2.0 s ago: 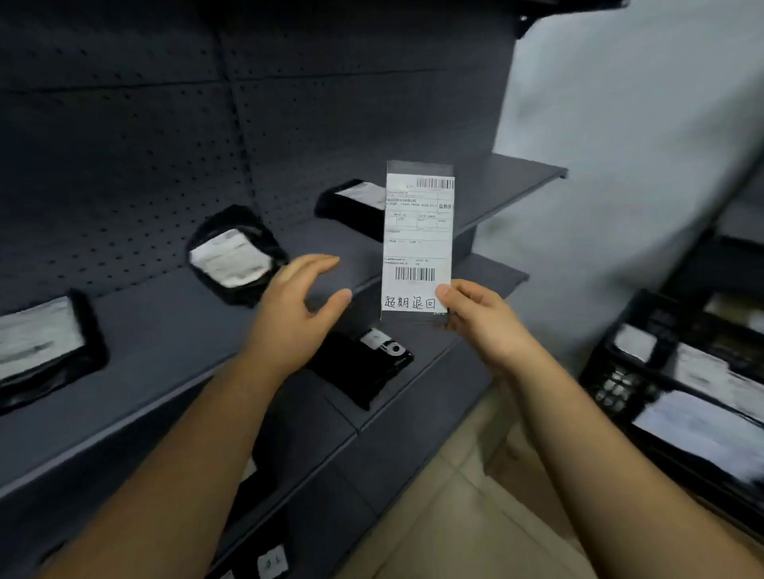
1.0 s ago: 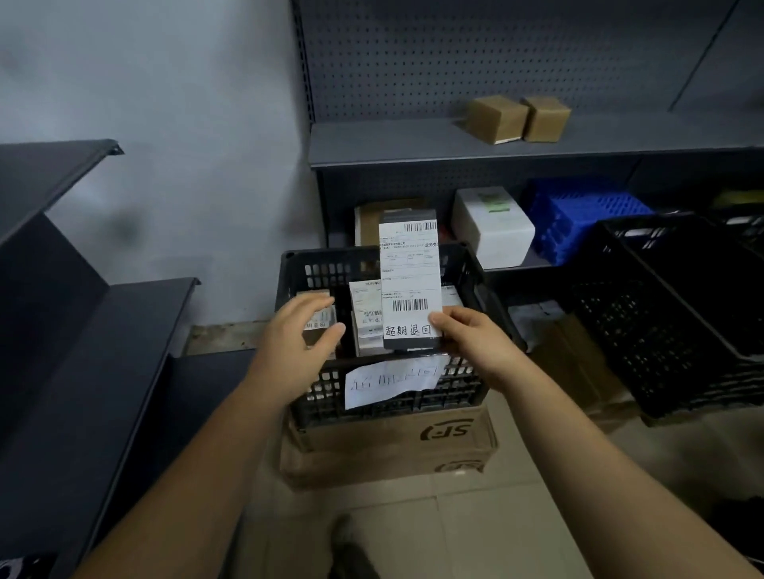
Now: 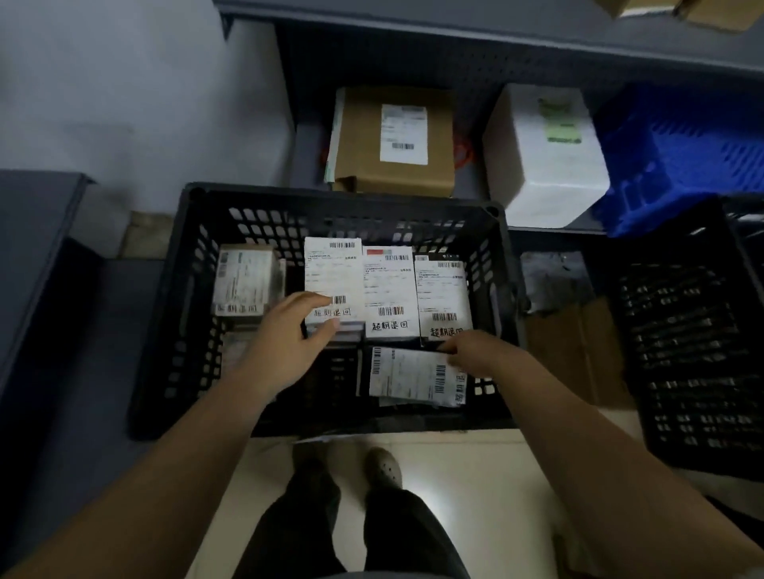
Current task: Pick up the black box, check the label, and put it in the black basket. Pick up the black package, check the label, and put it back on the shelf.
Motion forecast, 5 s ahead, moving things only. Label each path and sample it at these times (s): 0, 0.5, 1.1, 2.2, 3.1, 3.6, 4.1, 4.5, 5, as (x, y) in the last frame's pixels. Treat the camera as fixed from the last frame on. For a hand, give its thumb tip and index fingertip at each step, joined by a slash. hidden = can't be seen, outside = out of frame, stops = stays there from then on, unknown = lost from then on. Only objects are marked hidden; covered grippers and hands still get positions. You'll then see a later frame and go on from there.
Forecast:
flat black box with white label: (414, 376) (415, 403) hidden hidden hidden hidden hidden hidden hidden
left hand: (337, 320)/(333, 299) (214, 393)/(205, 365) unknown
right hand: (452, 358)/(436, 355) (343, 336)/(342, 308) outside outside outside outside outside outside outside

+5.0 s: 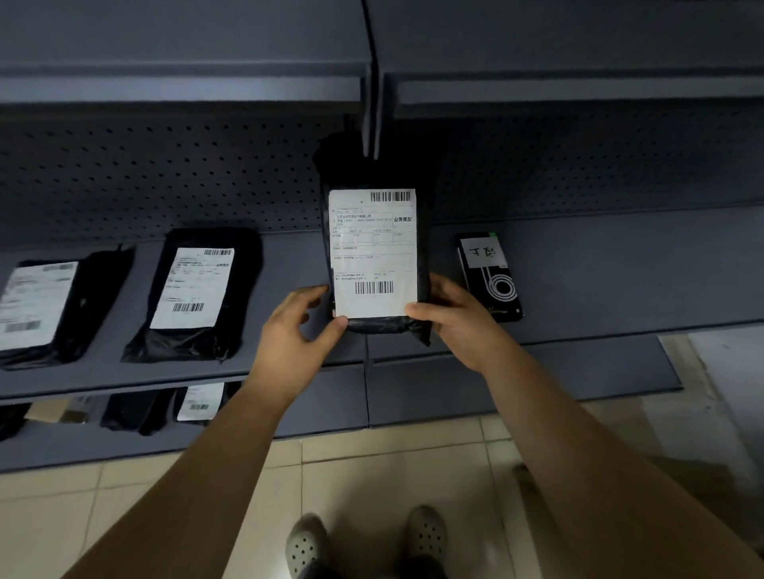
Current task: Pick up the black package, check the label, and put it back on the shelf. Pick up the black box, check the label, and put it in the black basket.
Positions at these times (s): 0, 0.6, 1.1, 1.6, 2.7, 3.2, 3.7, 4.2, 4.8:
long black plastic package: (375, 239) (379, 267) stops
black box with cable picture: (488, 276) (488, 276) (487, 275) (495, 265) (526, 251) (527, 309) (491, 261) (510, 265) hidden
left hand: (342, 319)/(330, 286) (367, 301)/(359, 274) (482, 326)/(467, 300) (498, 318)/(487, 279) (509, 291)/(497, 252) (495, 295)/(503, 279) (470, 287)/(468, 273) (431, 314)/(434, 282) unknown
right hand: (406, 314)/(405, 280) (421, 292)/(428, 284) (510, 307)/(508, 287) (508, 295)/(502, 286) (548, 293)/(549, 275) (572, 280)/(562, 255) (508, 303)/(498, 301) (527, 313)/(508, 314) unknown

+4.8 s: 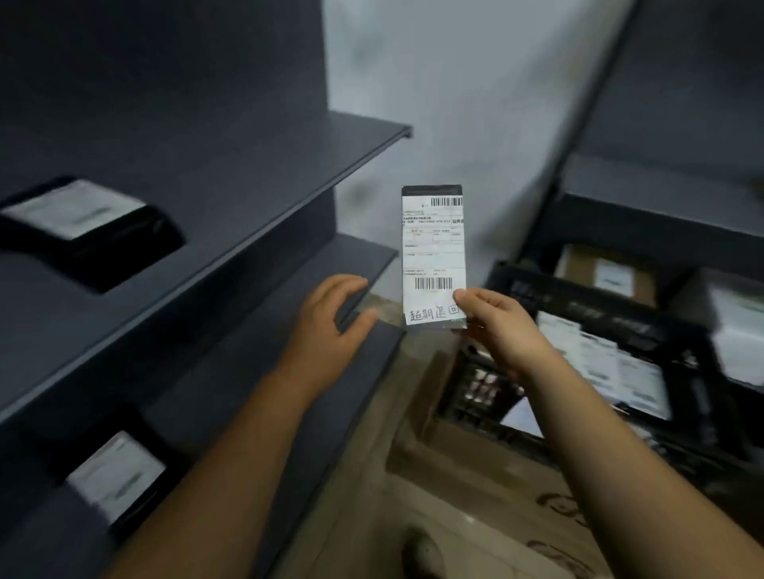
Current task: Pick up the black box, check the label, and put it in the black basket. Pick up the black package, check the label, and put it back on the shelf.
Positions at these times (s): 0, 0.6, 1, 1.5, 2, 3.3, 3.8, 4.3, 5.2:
black box with cable picture: (433, 257) (763, 287) (702, 351) (625, 414) (654, 393) hidden hidden hidden hidden
left hand: (371, 312)/(366, 290) (652, 296)/(649, 274) (653, 339)/(650, 323) (601, 355)/(594, 344) (598, 329)/(589, 317) unknown
right hand: (455, 297)/(440, 303) (756, 333)/(733, 336) (723, 382)/(709, 380) (653, 406)/(636, 403) (651, 350)/(642, 337) unknown

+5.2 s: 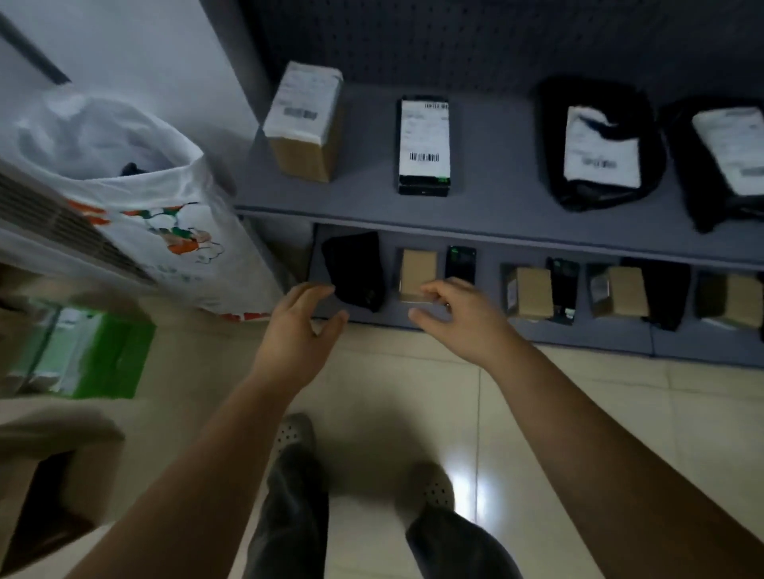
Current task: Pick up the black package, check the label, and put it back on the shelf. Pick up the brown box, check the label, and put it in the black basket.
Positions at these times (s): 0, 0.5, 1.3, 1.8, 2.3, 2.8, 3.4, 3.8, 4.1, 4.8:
small black plastic package: (355, 269) (352, 268) (357, 260) (358, 264) (369, 273) (359, 257) (365, 255) (357, 268) (356, 272) (353, 266)
left hand: (342, 313)/(331, 288) (346, 301)/(337, 281) (349, 290)/(347, 263) (354, 291)/(352, 271) (347, 286)/(346, 277) (332, 274)/(328, 261) (331, 278)/(324, 257) (326, 287)/(321, 268) (342, 282)/(338, 263) (411, 292)/(410, 265)
right hand: (411, 311)/(416, 290) (364, 299)/(372, 282) (365, 280)/(362, 275) (358, 272)/(359, 267) (374, 288)/(376, 281) (362, 276)/(369, 262) (368, 278)/(375, 261) (361, 279)/(365, 271) (369, 274)/(383, 264) (421, 277)/(419, 283)

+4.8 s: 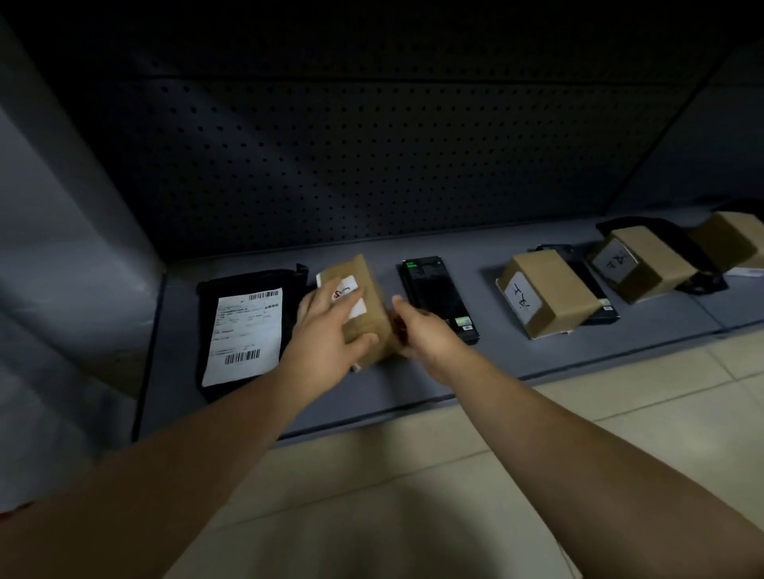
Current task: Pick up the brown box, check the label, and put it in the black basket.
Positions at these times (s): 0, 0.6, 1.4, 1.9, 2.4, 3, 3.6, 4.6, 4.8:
brown cardboard box with label: (357, 310) (362, 313) (370, 321) (366, 326) (377, 325) (370, 276) (449, 235) hidden hidden
left hand: (372, 335)/(356, 285) (366, 343)/(353, 291) (360, 323)/(348, 283) (362, 333)/(343, 291) (352, 336)/(342, 334) (312, 317)/(305, 284) (307, 293)/(284, 243) unknown
right hand: (383, 299)/(380, 320) (393, 319)/(385, 314) (354, 369)/(386, 313) (416, 316)/(420, 308) (395, 331)/(399, 342) (398, 308)/(384, 306) (518, 312)/(460, 326) unknown

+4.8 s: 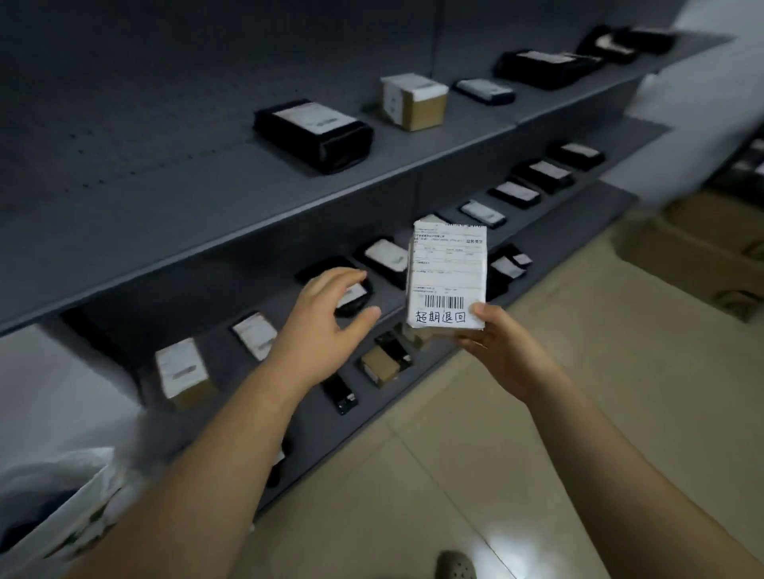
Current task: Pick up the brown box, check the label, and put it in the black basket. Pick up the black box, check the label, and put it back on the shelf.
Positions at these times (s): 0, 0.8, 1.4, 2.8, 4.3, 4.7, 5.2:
brown cardboard box with label: (448, 277) outside outside outside hidden hidden hidden
left hand: (376, 309)/(368, 274) (713, 172)/(714, 154) outside outside outside (758, 75)/(739, 72) outside
right hand: (470, 310)/(451, 307) outside outside outside outside (756, 72)/(740, 68) (756, 122)/(732, 119)

